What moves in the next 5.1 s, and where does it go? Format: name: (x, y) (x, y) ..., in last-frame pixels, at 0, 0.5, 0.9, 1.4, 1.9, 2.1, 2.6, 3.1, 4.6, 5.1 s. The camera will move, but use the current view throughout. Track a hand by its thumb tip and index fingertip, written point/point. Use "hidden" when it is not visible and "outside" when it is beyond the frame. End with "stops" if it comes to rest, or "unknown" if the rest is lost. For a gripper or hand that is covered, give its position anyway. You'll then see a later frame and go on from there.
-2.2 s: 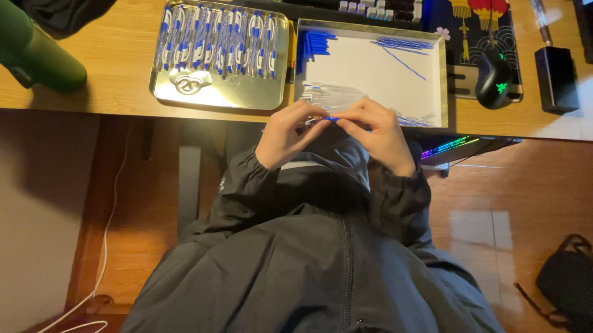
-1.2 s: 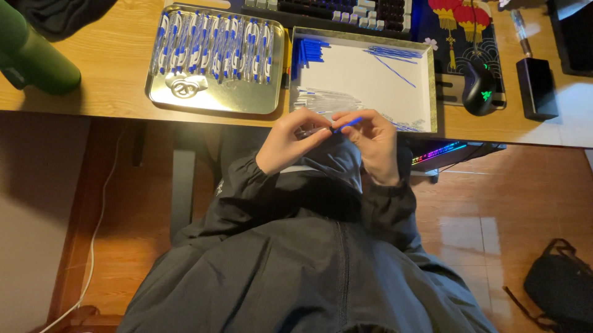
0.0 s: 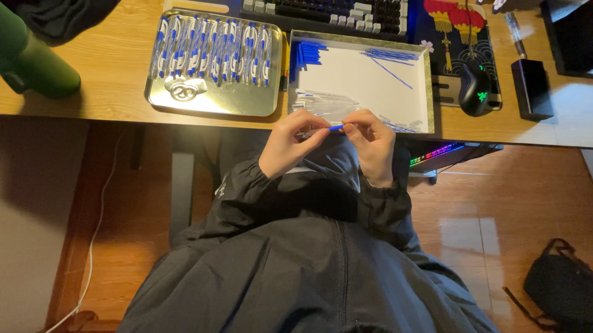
clear pen with white clip: (313, 132) (314, 133) (312, 133) (312, 137) (313, 135) (313, 135) (318, 135) (322, 139) (310, 117) (278, 87)
blue pen plunger: (337, 128) (343, 125) (332, 131) (333, 131) (333, 131) (333, 132) (328, 135) hidden (336, 119) (301, 75)
left hand: (329, 132)/(330, 125) (329, 132)/(331, 126) (326, 132)/(329, 125) (330, 140)/(331, 134) (325, 136)/(326, 130) (328, 137)/(328, 130) (332, 141)/(332, 127) (331, 144)/(331, 116) (305, 120)/(312, 115) (273, 97)/(279, 87)
right hand: (344, 124)/(345, 121) (344, 123)/(341, 120) (329, 136)/(329, 122) (331, 139)/(331, 136) (339, 128)/(336, 124) (339, 129)/(337, 127) (331, 135)/(328, 132) (329, 140)/(323, 134) (355, 149)/(378, 87) (363, 128)/(402, 81)

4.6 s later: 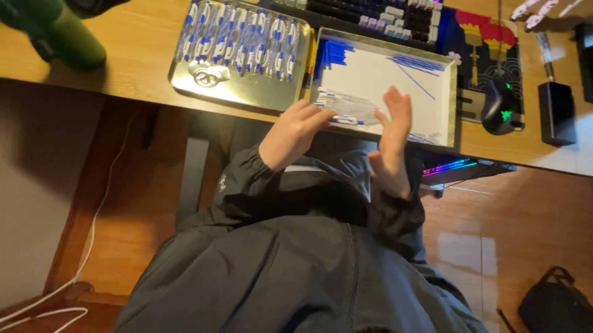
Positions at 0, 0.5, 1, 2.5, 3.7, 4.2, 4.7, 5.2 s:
clear pen with white clip: (334, 118) (304, 85) (269, 29) hidden hidden hidden hidden hidden
blue pen plunger: (359, 123) (328, 76) (279, 14) hidden hidden hidden hidden hidden
clear pen barrel with white clip: hidden hidden hidden hidden (360, 83) (305, 66) (308, 85) (341, 109)
left hand: (329, 121)/(337, 116) (297, 95)/(306, 85) (264, 36)/(272, 13) (281, 41)/(277, 42) (346, 86)/(348, 83) (304, 53)/(300, 57) (313, 72)/(300, 78) (350, 119)/(359, 103)
right hand: (377, 155)/(406, 96) (387, 135)/(431, 92) (412, 117)/(432, 92) (432, 101)/(429, 90) (436, 106)/(433, 117) (416, 126)/(415, 131) (408, 121)/(411, 128) (385, 107)/(383, 101)

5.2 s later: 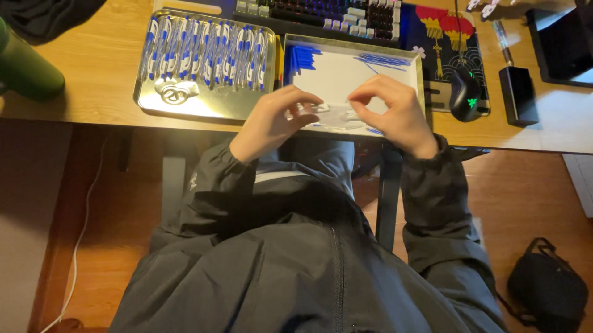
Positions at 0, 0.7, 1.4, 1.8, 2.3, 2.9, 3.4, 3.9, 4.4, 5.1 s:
clear pen barrel with white clip: (306, 110) (305, 116) (312, 123) (298, 124) (302, 129) (287, 117) (291, 123) (277, 109) (284, 113) (278, 115)
thin blue ink refill: (372, 68) (372, 68) (372, 68) (372, 68) (378, 84) (329, 120) (327, 123) (295, 102) hidden hidden
left hand: (316, 119)/(322, 103) (319, 121)/(323, 110) (323, 130)/(330, 118) (308, 130)/(310, 121) (311, 137)/(315, 125) (299, 121)/(306, 108) (302, 125)/(310, 116) (286, 107)/(290, 100) (290, 113)/(296, 107) (290, 116)/(294, 109)
right hand: (349, 104)/(346, 98) (336, 116)/(332, 115) (335, 123)/(326, 106) (372, 88)/(379, 85) (389, 87)/(380, 87) (347, 108)/(338, 107) (344, 112)/(335, 110) (339, 49)/(327, 56) (305, 63)/(306, 69) (321, 64)/(324, 62)

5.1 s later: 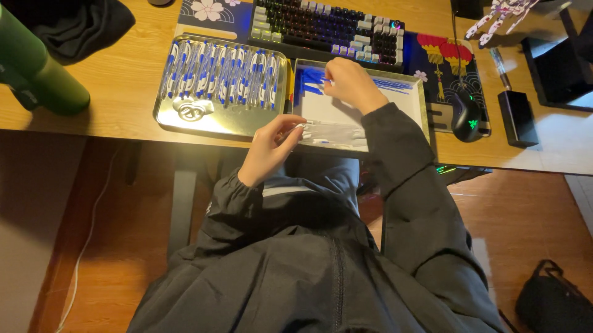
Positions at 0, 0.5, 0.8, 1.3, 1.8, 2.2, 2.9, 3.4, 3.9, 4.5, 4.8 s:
clear pen barrel with white clip: (289, 130) (288, 130) (290, 129) (287, 133) (287, 134) (294, 133) (300, 130) (307, 135) (316, 144) (326, 150) (326, 151)
blue pen plunger: hidden (324, 91) (313, 113) (313, 119) (308, 124) (306, 130) (320, 127) (329, 134) (337, 146) hidden hidden
left hand: (300, 131)/(304, 125) (303, 126)/(306, 118) (304, 127)/(305, 120) (303, 129)/(304, 121) (303, 130)/(305, 124) (309, 137)/(305, 125) (300, 132)/(305, 127) (307, 138)/(310, 133) (315, 146)/(314, 142) (327, 150)/(329, 147) (327, 152)/(328, 148)
right hand: (329, 85)/(332, 83) (319, 100)/(318, 87) (305, 124)/(307, 108) (306, 127)/(307, 119) (313, 123)/(312, 117) (306, 135)/(303, 131) (331, 128)/(336, 99) (351, 152)/(380, 92) (341, 161)/(366, 102) (341, 167)/(351, 116) (323, 169)/(341, 118)

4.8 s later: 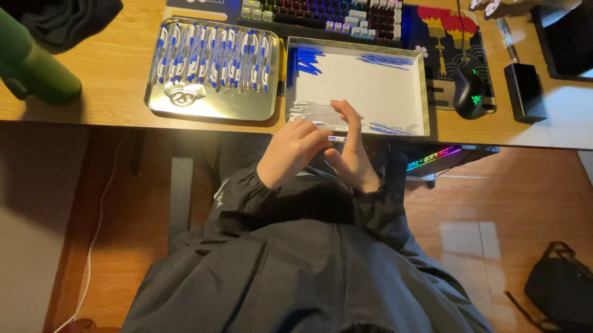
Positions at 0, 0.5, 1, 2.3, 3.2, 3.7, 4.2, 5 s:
clear pen barrel with white clip: (328, 139) (328, 140) (324, 135) (206, 65) (209, 58) hidden hidden hidden
blue pen plunger: hidden hidden (347, 136) (215, 44) hidden hidden hidden hidden
black computer mouse with green logo: (468, 91) (468, 91) (468, 91) (468, 91) (468, 91) (468, 91) (480, 82) (476, 92)
left hand: (329, 140)/(330, 135) (331, 141)/(330, 137) (328, 137)/(328, 129) (208, 73)/(204, 60) (207, 69)/(206, 61) (234, 61)/(229, 62) (310, 109)/(304, 112) (301, 94)/(303, 88)
right hand: (325, 157)/(343, 103) (331, 158)/(344, 103) (342, 152)/(360, 98) (374, 121)/(391, 90) (366, 120)/(380, 94) (386, 106)/(383, 94) (473, 80)/(483, 73) (467, 96)/(480, 83)

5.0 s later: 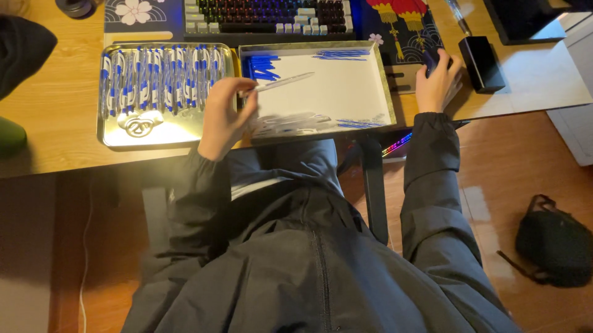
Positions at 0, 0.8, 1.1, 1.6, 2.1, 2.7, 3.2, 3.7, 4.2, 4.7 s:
clear pen barrel with white clip: (278, 83) (236, 122) (242, 121) (245, 121) (245, 119) (237, 120) (243, 119) stops
left hand: (255, 95)/(256, 88) (240, 125)/(236, 122) (250, 125)/(239, 120) (246, 120)/(245, 120) (246, 119)/(250, 118) (233, 112)/(249, 108) (243, 117)/(248, 111) (250, 120)/(252, 111) stops
right hand: (427, 68)/(436, 54) (426, 67)/(436, 51) (425, 67)/(434, 53) (425, 65)/(433, 52) (425, 65)/(434, 51) (327, 73)/(329, 78) (333, 116)/(340, 112) (345, 125)/(353, 117) (361, 79)/(362, 83) (370, 112)/(377, 110)

